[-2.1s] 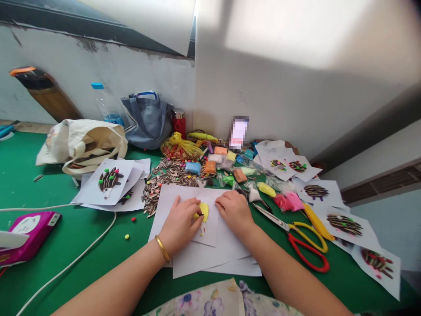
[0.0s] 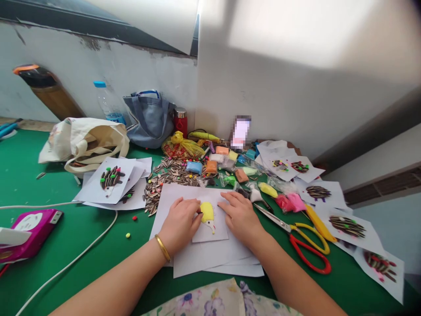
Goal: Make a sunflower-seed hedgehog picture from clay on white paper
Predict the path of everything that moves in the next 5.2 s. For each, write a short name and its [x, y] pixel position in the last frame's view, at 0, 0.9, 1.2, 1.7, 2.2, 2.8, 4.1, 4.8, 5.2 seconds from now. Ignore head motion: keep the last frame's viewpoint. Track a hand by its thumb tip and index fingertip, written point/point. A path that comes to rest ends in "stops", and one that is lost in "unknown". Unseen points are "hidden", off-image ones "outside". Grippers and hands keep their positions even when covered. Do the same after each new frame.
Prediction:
small black clay piece: hidden hidden [221, 198] [215, 207] stops
small black clay piece: [199, 212] [199, 212] [199, 212] [199, 212] [199, 212] [199, 212] [199, 212] [199, 212] [209, 217]
right hand: [229, 213]/[217, 205] [232, 208]/[220, 198] [225, 198]/[221, 195] [217, 207]/[217, 208] [216, 209]/[215, 209] [220, 210]/[215, 209] [220, 211]/[213, 209] [222, 210]/[214, 206] [210, 219]/[208, 214]

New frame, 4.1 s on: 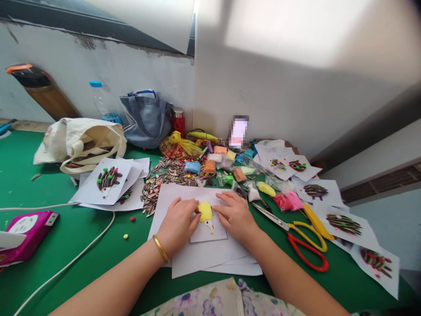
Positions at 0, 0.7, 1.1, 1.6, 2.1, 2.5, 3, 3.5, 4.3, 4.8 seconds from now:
small black clay piece: [197, 212] [197, 212] [207, 217] [225, 205] [220, 205] [220, 205] [219, 204] hidden hidden hidden
left hand: [198, 214]/[200, 213] [198, 215]/[200, 213] [203, 217]/[205, 217] [204, 231]/[208, 203] [205, 234]/[208, 202] stops
right hand: [219, 211]/[212, 208] [220, 209]/[213, 205] [208, 219]/[206, 213] [227, 207]/[222, 205] [223, 208]/[218, 203] [223, 205]/[220, 205] [220, 205]/[217, 203] [222, 204]/[222, 205] [224, 208]/[215, 199] [228, 208]/[216, 197]

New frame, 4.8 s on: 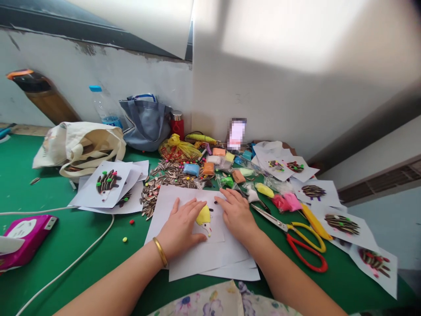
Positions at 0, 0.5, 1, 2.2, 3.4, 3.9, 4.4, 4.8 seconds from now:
right hand: [227, 210]/[215, 199] [225, 212]/[212, 202] [226, 212]/[214, 201] [226, 210]/[214, 204] [214, 217]/[211, 216] [226, 225]/[214, 217] [224, 226]/[211, 219] [226, 226]/[213, 220]

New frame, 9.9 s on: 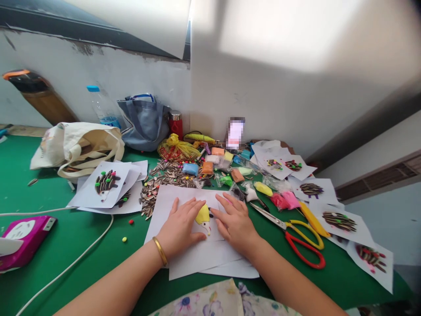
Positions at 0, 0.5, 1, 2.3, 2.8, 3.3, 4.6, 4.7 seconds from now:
pink clay sculpting tool: hidden hidden [230, 201] [215, 210] [215, 210] [216, 209] [215, 217] [215, 217]
right hand: [218, 220]/[210, 212] [218, 223]/[209, 216] [234, 206]/[233, 206] [219, 209]/[217, 210] [219, 209]/[217, 211] [221, 208]/[219, 211] [220, 217]/[218, 220] [219, 218]/[219, 220]

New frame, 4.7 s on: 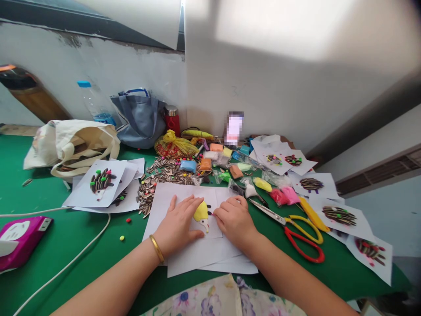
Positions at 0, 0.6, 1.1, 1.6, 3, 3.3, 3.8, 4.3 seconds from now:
pink clay sculpting tool: [213, 214] [214, 214] [229, 204] hidden hidden hidden hidden hidden
large white paper sheets: [199, 249] [199, 249] [199, 249] [197, 242] hidden hidden [200, 273] [203, 245]
left hand: [202, 233]/[205, 200] [202, 232]/[205, 201] [201, 235]/[204, 199] [189, 218]/[193, 191] [210, 234]/[208, 237] [204, 234]/[204, 237] [182, 236]/[186, 238] [192, 249]/[198, 246]
right hand: [218, 215]/[217, 217] [218, 214]/[217, 217] [235, 203]/[230, 203] [222, 217]/[215, 216] [224, 221]/[225, 213] [224, 223]/[230, 221] [230, 211]/[227, 213] [222, 215]/[216, 205]

